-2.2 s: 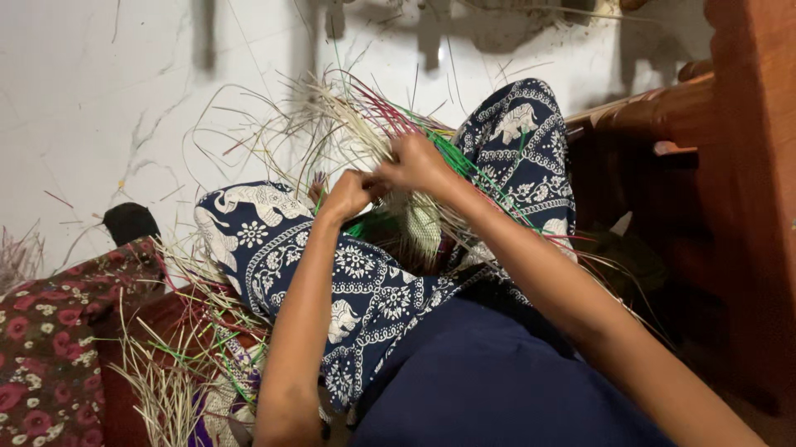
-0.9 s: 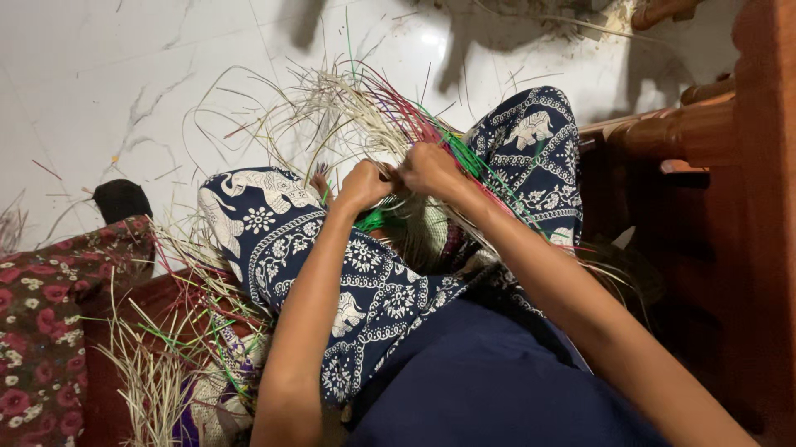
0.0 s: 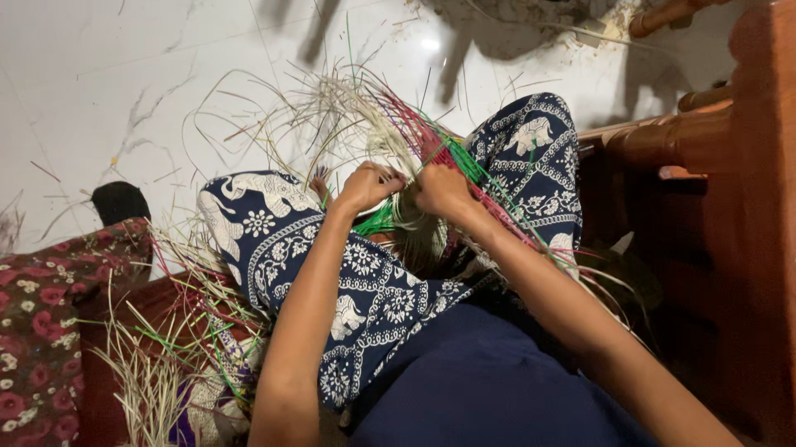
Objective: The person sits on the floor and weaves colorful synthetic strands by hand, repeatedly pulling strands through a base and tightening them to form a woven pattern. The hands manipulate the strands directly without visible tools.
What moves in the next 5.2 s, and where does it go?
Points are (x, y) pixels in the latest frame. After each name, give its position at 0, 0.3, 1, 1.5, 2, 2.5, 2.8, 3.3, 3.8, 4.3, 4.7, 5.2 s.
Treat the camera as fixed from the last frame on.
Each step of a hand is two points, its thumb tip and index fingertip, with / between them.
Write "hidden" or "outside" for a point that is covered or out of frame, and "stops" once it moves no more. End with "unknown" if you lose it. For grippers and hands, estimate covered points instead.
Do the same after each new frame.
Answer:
left hand: (399, 186)/(393, 182) (394, 188)/(389, 191) (389, 180)/(396, 173) (395, 181)/(396, 182) (397, 186)/(393, 183) (391, 173)/(390, 175) (330, 125)/(330, 128) outside (377, 167)/(377, 161) (406, 178)/(398, 174) (406, 183)/(401, 178) (400, 184)/(402, 179)
right hand: (415, 194)/(426, 189) (392, 161)/(405, 169) (383, 182)/(392, 176) (412, 195)/(424, 191) (402, 166)/(415, 173) (392, 170)/(405, 161) (393, 191)/(405, 177) (452, 249)/(448, 244) (549, 345)/(523, 334) (571, 382)/(564, 379) (457, 216)/(455, 209) (427, 183)/(425, 149)

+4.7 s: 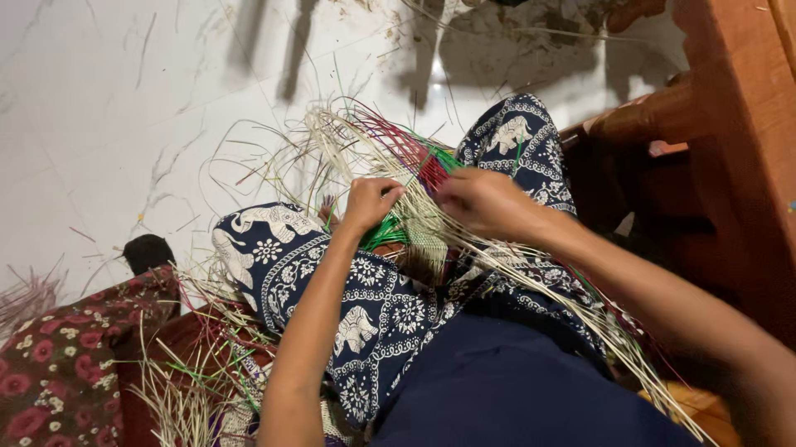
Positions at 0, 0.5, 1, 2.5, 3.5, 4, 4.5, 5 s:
right hand: (451, 209)/(449, 202) (422, 186)/(415, 155) (413, 194)/(424, 193) (412, 194)/(420, 193) (387, 167)/(390, 151) (386, 189)/(399, 186) (385, 184)/(396, 185) (409, 195)/(426, 195)

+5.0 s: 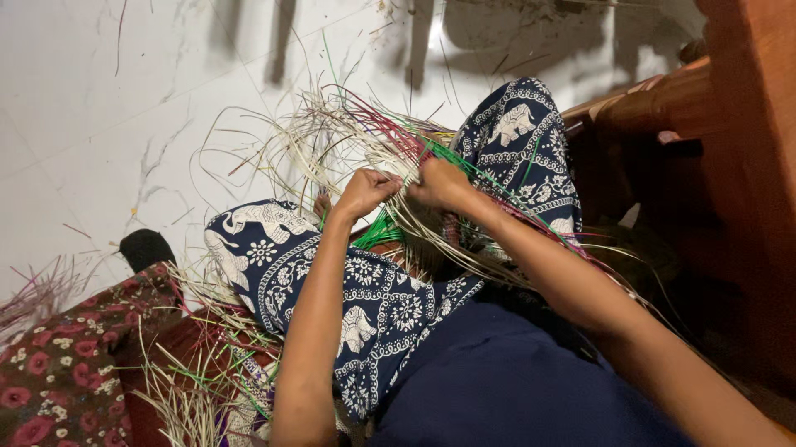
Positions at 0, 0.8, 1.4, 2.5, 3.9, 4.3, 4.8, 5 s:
partly woven piece of cream, red and green strands: (410, 189) (415, 200) (411, 192) (413, 191) (418, 197) (415, 197) (418, 193) (422, 200)
right hand: (411, 189)/(428, 188) (379, 152)/(384, 142) (411, 179)/(428, 179) (414, 180)/(422, 169) (388, 151)/(391, 155) (393, 168)/(395, 163) (415, 167)/(418, 171) (392, 149)/(401, 159)

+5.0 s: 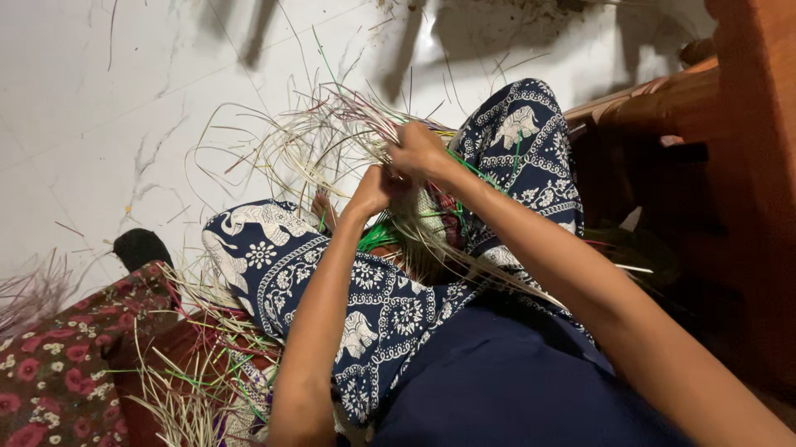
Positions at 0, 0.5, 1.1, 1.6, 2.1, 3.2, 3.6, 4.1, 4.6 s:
left hand: (406, 179)/(403, 183) (399, 172)/(401, 173) (403, 171)/(405, 175) (403, 171)/(401, 166) (400, 172)/(401, 170) (406, 174)/(405, 167) (405, 168)/(402, 167) (377, 148)/(376, 157) (140, 22)/(132, 35)
right hand: (390, 147)/(399, 157) (394, 159)/(396, 156) (394, 146)/(394, 151) (399, 160)/(407, 157) (395, 154)/(404, 157) (416, 162)/(419, 168) (382, 125)/(382, 113) (407, 174)/(401, 152) (499, 251)/(490, 236)

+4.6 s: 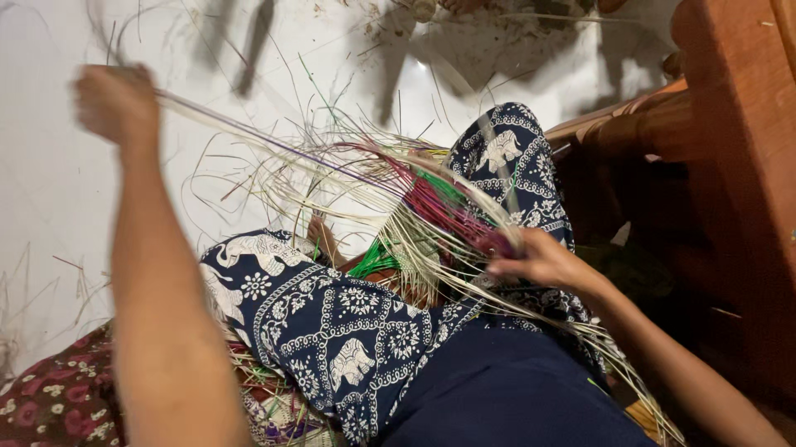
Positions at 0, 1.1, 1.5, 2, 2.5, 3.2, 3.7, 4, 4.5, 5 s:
left hand: (134, 67)/(127, 80) (376, 193)/(372, 206) (347, 148)/(352, 152) (228, 52)/(238, 61) (173, 23)/(184, 33) (332, 171)/(347, 158) outside/(134, 391) outside (480, 287)/(480, 262) (413, 192)/(410, 186)
right hand: (494, 269)/(486, 253) (593, 262)/(600, 253) (453, 171)/(456, 167) (400, 200)/(396, 223) (406, 196)/(408, 202) (463, 140)/(462, 138) (501, 135)/(495, 132) (503, 143)/(496, 139) (476, 156)/(469, 151) (427, 193)/(421, 190)

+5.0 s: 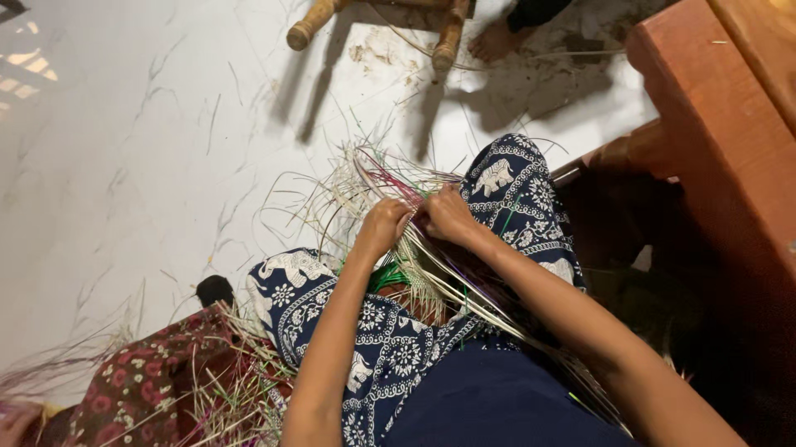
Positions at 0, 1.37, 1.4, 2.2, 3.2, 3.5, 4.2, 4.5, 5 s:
partly woven piece of cream, red and green strands: (418, 233) (428, 232) (428, 232) (426, 236) (429, 233) (429, 239) (428, 239) (429, 237) (434, 234)
left hand: (410, 214)/(409, 210) (421, 220)/(421, 218) (422, 220)/(422, 217) (413, 223)/(424, 221) (420, 221)/(420, 228) (421, 222)/(420, 225) (421, 212)/(418, 225) (421, 215)/(421, 222) (423, 215)/(426, 218)
right hand: (430, 217)/(425, 215) (422, 207)/(426, 206) (419, 204)/(423, 204) (408, 206)/(414, 210) (425, 207)/(427, 214) (388, 183)/(386, 186) (394, 211)/(406, 214) (429, 215)/(432, 204) (429, 209)/(433, 212)

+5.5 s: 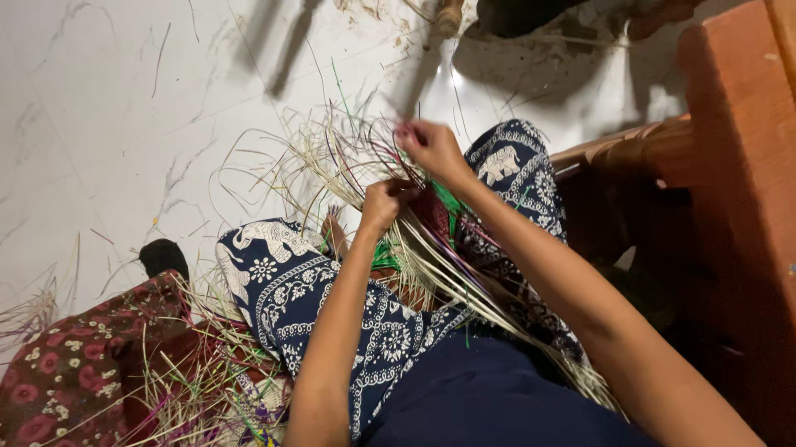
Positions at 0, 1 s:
right hand: (399, 152)/(400, 150) (408, 154)/(413, 162)

